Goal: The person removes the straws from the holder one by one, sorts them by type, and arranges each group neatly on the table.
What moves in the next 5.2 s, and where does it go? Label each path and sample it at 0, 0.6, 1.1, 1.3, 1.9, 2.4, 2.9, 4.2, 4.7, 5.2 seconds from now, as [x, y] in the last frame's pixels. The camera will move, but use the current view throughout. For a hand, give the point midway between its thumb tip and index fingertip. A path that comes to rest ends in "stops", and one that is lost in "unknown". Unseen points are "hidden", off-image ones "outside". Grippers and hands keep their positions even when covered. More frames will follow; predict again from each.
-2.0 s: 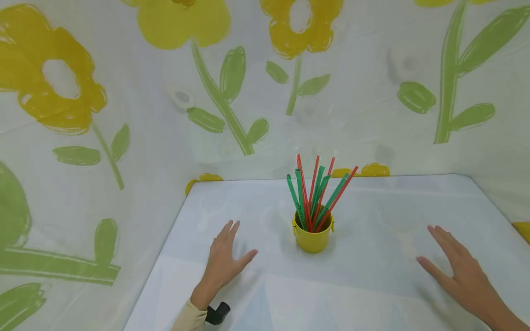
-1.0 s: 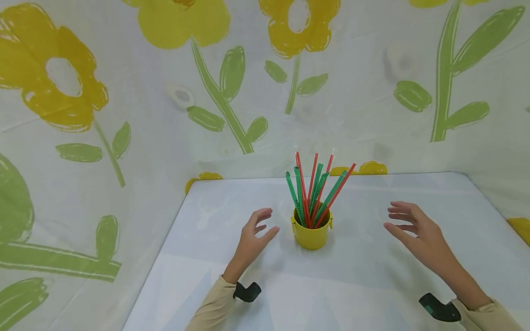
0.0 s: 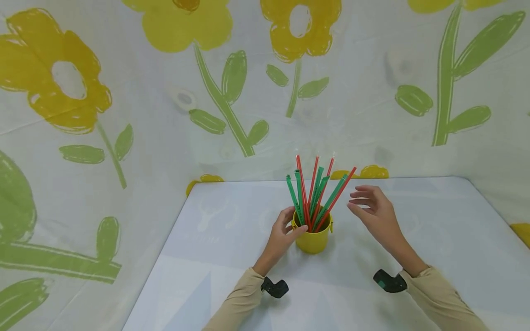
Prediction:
red wrapped straw: [335, 200] [332, 199] [333, 200] [332, 199] [341, 192] [348, 183] [356, 174] [356, 198] [351, 210] [347, 219]
right hand: [351, 196] [336, 194] [334, 192] [334, 191] [344, 183] [353, 170] [362, 159] [357, 173] [350, 184] [344, 194]

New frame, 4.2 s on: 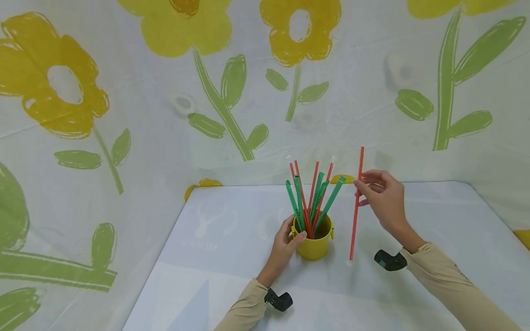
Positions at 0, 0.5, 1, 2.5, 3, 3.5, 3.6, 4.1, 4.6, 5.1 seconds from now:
red wrapped straw: [357, 203] [351, 215] [348, 225] [342, 244] stops
right hand: [358, 178] [351, 189] [344, 199] [336, 223] [337, 223] [343, 211] [344, 209] [344, 195] [343, 186] [339, 181]

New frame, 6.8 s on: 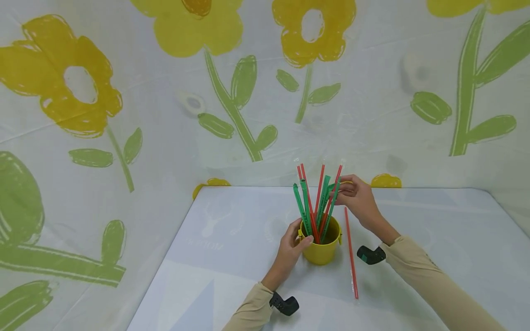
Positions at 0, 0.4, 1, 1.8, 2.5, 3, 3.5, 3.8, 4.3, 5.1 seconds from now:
red wrapped straw: [330, 200] [338, 194] [350, 184] [365, 174] [383, 167] [381, 178] [378, 191] [375, 199] [372, 212] [369, 228]
right hand: [333, 187] [343, 177] [359, 166] [377, 155] [398, 144] [394, 151] [385, 162] [381, 167] [374, 177] [367, 192]

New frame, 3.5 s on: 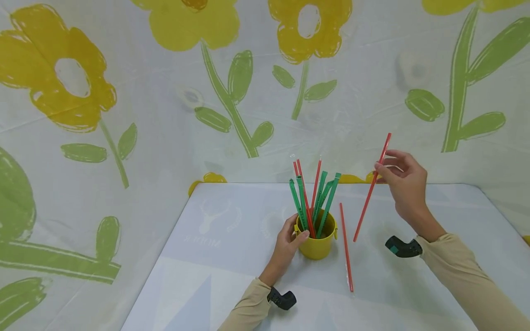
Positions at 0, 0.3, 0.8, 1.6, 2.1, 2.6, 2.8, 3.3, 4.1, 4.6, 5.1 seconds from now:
red wrapped straw: [373, 187] [370, 194] [366, 207] [363, 223] [362, 230] [360, 237] [358, 240] [357, 244] [360, 248] stops
right hand: [380, 158] [376, 163] [369, 173] [362, 188] [358, 195] [355, 204] [353, 206] [351, 214] [352, 220] [355, 217] [358, 200]

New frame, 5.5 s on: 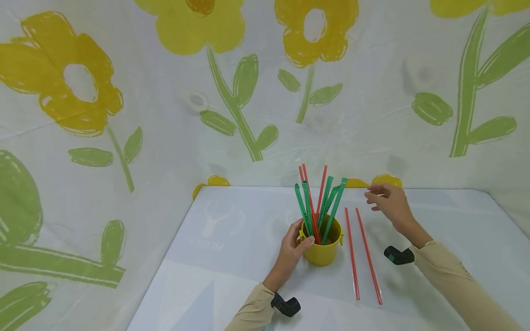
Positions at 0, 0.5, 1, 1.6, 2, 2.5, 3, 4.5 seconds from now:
red wrapped straw: [320, 200] [320, 200] [320, 200] [320, 200] [320, 200] [319, 201] [319, 201] [330, 179]
right hand: [366, 190] [363, 177] [356, 170] [341, 165] [331, 167] [321, 175] [321, 182] [337, 155]

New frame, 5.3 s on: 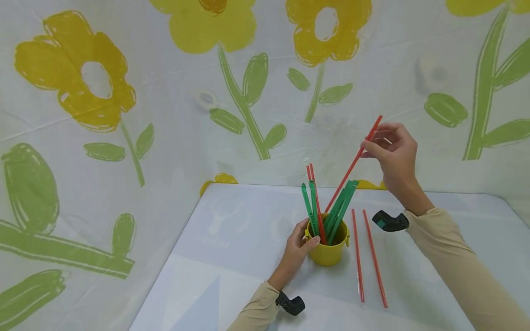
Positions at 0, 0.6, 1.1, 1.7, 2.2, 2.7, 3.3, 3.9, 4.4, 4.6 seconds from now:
red wrapped straw: [353, 165] [362, 166] [373, 174] [384, 186] [392, 199] [397, 214] [402, 227] [401, 237] [398, 241] [397, 242]
right hand: [370, 135] [382, 130] [389, 135] [396, 146] [401, 156] [401, 172] [402, 183] [397, 193] [392, 198] [391, 201]

